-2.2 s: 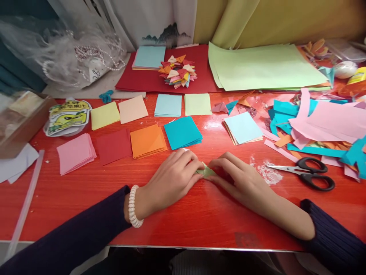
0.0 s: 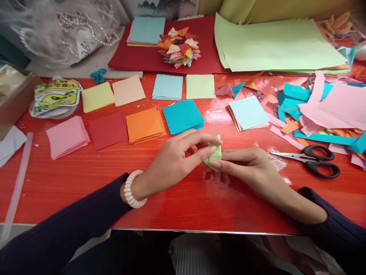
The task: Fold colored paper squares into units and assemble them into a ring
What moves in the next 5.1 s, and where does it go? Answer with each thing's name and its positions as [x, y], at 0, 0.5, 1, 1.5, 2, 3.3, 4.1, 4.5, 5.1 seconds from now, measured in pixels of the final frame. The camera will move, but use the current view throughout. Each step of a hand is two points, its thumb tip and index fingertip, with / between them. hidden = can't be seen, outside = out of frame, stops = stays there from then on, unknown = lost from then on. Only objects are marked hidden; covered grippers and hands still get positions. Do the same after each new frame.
light green folded paper unit: [214, 155] [214, 148] [202, 150] [202, 147] [203, 146] [208, 149] [206, 147] [205, 146] [211, 138]
left hand: [217, 153]/[222, 146] [219, 162]/[224, 141] [196, 160]/[200, 156] [202, 149]/[201, 146] [204, 148]/[206, 139] [209, 152]/[208, 148] [204, 150]/[203, 151] [205, 149]/[202, 146] [204, 151]/[212, 150]
right hand: [213, 164]/[210, 173] [217, 157]/[206, 160] [216, 165]/[207, 149] [215, 159]/[203, 147] [218, 151]/[206, 143] [218, 155]/[209, 148] [213, 157]/[210, 158] [219, 153]/[212, 140] [222, 144]/[210, 137]

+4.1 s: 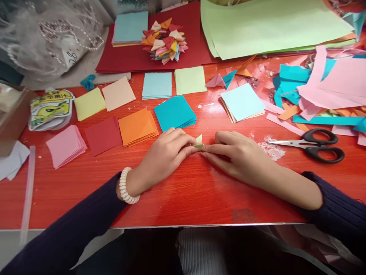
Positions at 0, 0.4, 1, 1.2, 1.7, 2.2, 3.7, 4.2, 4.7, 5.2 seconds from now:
light green folded paper unit: [199, 143] [197, 142] [201, 135] [206, 140] [203, 147] [209, 152] [203, 147] [201, 152] [204, 166] [217, 64]
left hand: [196, 146]/[196, 147] [197, 145]/[195, 142] [194, 148]/[202, 147] [204, 157]/[204, 150] [204, 142]/[202, 143] [193, 148]/[216, 143] [202, 144]/[200, 147] [201, 150]/[195, 158] [211, 166]/[199, 173] [230, 47]/[216, 67]
right hand: [206, 153]/[204, 154] [212, 148]/[204, 136] [212, 139]/[201, 133] [208, 141]/[206, 152] [203, 153]/[199, 159] [210, 143]/[205, 152] [202, 155]/[202, 162] [202, 161]/[204, 170] [207, 174]/[217, 183] [229, 135]/[223, 149]

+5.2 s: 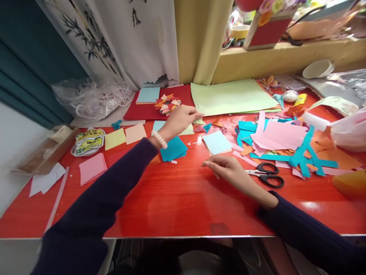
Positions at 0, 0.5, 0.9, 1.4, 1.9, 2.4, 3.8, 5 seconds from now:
light blue paper square: [217, 143] [219, 142] [219, 130] [199, 181] [187, 175] [182, 171] [183, 169] [187, 169]
left hand: [203, 117]/[198, 124] [218, 148]/[211, 136] [214, 137]/[211, 127] [195, 205]/[194, 180] [185, 194]/[180, 187] [179, 178]/[176, 179] [180, 180]/[181, 173] [181, 180]/[185, 169]
right hand: [202, 165]/[203, 174] [203, 179]/[205, 184] [208, 170]/[203, 168] [199, 179]/[200, 154] [200, 191]/[185, 183] [193, 176]/[189, 176] [198, 186]/[185, 177] [204, 184]/[194, 173]

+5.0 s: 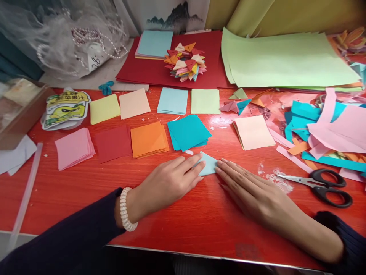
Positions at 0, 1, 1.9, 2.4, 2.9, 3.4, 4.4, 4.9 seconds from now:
light blue paper square: [206, 164] [208, 164] [208, 163] [207, 164] [205, 166] [203, 175] [205, 190] [204, 176]
left hand: [198, 179]/[204, 164] [199, 179]/[204, 164] [204, 183]/[205, 162] [203, 189]/[208, 175] [182, 192]/[193, 183] [185, 188]/[188, 180] [191, 202]/[199, 191] [197, 190]/[196, 181]
right hand: [231, 188]/[218, 172] [223, 198]/[210, 180] [220, 194]/[218, 166] [222, 191]/[219, 164] [238, 181]/[221, 167] [248, 174]/[239, 168] [223, 209]/[210, 199] [215, 181]/[214, 184]

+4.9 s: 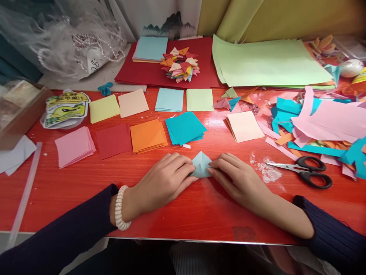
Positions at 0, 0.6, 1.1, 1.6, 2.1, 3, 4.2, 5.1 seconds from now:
light blue paper square: [201, 166] [203, 163] [203, 163] [203, 162] [203, 162] [203, 160] [207, 179] [207, 181]
left hand: [195, 178]/[194, 172] [190, 169]/[203, 160] [190, 170]/[202, 162] [189, 169]/[200, 162] [188, 170]/[200, 161] [199, 187]/[205, 172] [194, 184]/[196, 165] [187, 180]/[203, 179]
right hand: [212, 170]/[210, 173] [212, 161]/[208, 151] [211, 162]/[207, 152] [220, 195]/[207, 178] [221, 194]/[205, 180] [219, 192]/[210, 166] [248, 181]/[234, 175] [237, 205]/[219, 199]

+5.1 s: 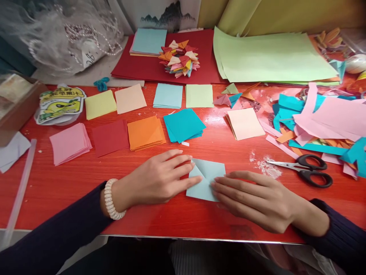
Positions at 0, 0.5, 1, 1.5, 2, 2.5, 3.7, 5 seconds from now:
light blue paper square: [206, 180] [204, 176] [202, 171] [202, 170] [202, 169] [204, 170] [205, 171] [200, 173]
left hand: [185, 179]/[201, 178] [196, 191]/[203, 171] [190, 180]/[199, 175] [194, 195]/[200, 183] [192, 194]/[201, 183] [191, 196]/[200, 183] [191, 200]/[192, 187] [193, 197]/[201, 194]
right hand: [236, 204]/[217, 198] [225, 196]/[213, 192] [216, 186]/[210, 185] [212, 184]/[212, 185] [212, 179]/[214, 183] [217, 192]/[207, 181] [234, 196]/[219, 188] [210, 185]/[209, 185]

